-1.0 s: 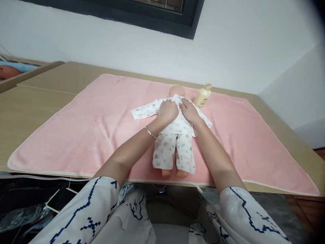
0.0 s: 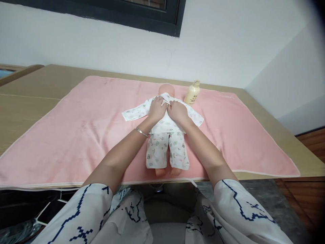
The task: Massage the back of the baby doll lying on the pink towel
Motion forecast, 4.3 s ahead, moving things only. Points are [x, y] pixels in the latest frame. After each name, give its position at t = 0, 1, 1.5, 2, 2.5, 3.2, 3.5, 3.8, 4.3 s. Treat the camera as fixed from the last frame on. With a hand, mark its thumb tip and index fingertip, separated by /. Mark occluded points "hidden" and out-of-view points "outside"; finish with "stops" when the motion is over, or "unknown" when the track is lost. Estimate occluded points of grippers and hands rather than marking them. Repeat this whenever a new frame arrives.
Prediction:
baby doll in white patterned pajamas: [167, 128] [167, 129] [168, 130] [171, 126] [172, 117] stops
left hand: [165, 103]/[165, 99] [160, 102]/[160, 98] [159, 102]/[160, 99] [161, 97]/[161, 93] [179, 74]/[186, 79] [174, 78]/[184, 84] [158, 71]/[178, 75] [147, 69]/[172, 68] unknown
right hand: [170, 104]/[169, 105] [168, 104]/[166, 97] [168, 103]/[166, 96] [178, 97]/[177, 87] [194, 89]/[196, 75] [192, 90]/[191, 80] [169, 87]/[171, 69] [145, 116]/[151, 81] [180, 113]/[184, 66]

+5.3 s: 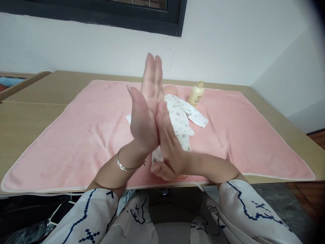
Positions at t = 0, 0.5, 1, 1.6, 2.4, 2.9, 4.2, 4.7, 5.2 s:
baby doll in white patterned pajamas: [179, 127] [179, 127] [179, 127] [171, 131] stops
right hand: [157, 167]/[162, 117] [211, 149]/[189, 94] unknown

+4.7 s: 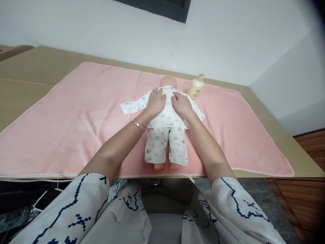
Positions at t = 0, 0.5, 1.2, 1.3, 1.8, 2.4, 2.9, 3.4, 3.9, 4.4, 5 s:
left hand: [165, 95]/[163, 89] [164, 95]/[163, 89] [166, 97]/[167, 95] [165, 98]/[167, 95] [166, 98]/[164, 97] [168, 99]/[168, 97] [167, 96]/[164, 90] [163, 95]/[164, 91] [163, 94]/[164, 92] [162, 84]/[166, 84] [182, 63]/[190, 70]
right hand: [173, 96]/[170, 97] [170, 100]/[168, 101] [172, 95]/[172, 90] [172, 96]/[172, 91] [171, 97]/[171, 91] [171, 96]/[173, 91] [170, 97]/[170, 92] [170, 93]/[171, 86] [167, 95]/[167, 89] [180, 89]/[179, 78] [198, 82]/[203, 66]

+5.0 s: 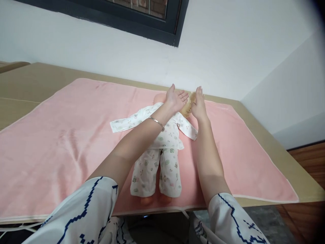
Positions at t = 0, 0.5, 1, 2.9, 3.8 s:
left hand: [175, 84]/[183, 89] [176, 88]/[185, 96] [163, 97]/[178, 104] [171, 133]/[168, 100] [129, 85]/[138, 80]
right hand: [192, 100]/[196, 86] [191, 102]/[190, 92] [185, 96]/[186, 84] [176, 131]/[154, 99] [145, 124]/[134, 112]

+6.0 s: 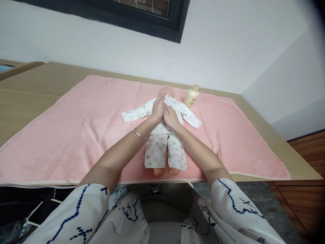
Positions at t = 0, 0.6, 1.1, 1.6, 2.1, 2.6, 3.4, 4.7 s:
left hand: [163, 94]/[167, 94] [155, 90]/[160, 94] [161, 96]/[163, 95] [165, 104]/[163, 98] [165, 106]/[165, 100] [166, 107]/[165, 100] [167, 106]/[163, 101] [162, 105]/[162, 99]
right hand: [162, 104]/[157, 101] [159, 102]/[150, 104] [164, 105]/[162, 101] [166, 108]/[170, 101] [167, 105]/[168, 99] [169, 105]/[170, 100] [169, 105]/[169, 103] [168, 103]/[168, 100]

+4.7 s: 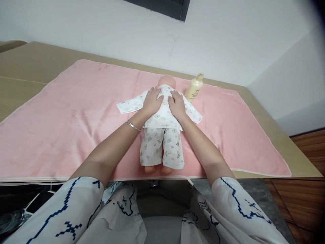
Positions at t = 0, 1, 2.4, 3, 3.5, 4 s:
left hand: [162, 96]/[162, 89] [165, 98]/[170, 95] [162, 96]/[163, 91] stops
right hand: [169, 94]/[169, 91] [170, 94]/[168, 91] [169, 95]/[168, 93] [163, 95]/[162, 86] [168, 96]/[167, 87] [166, 99]/[165, 92]

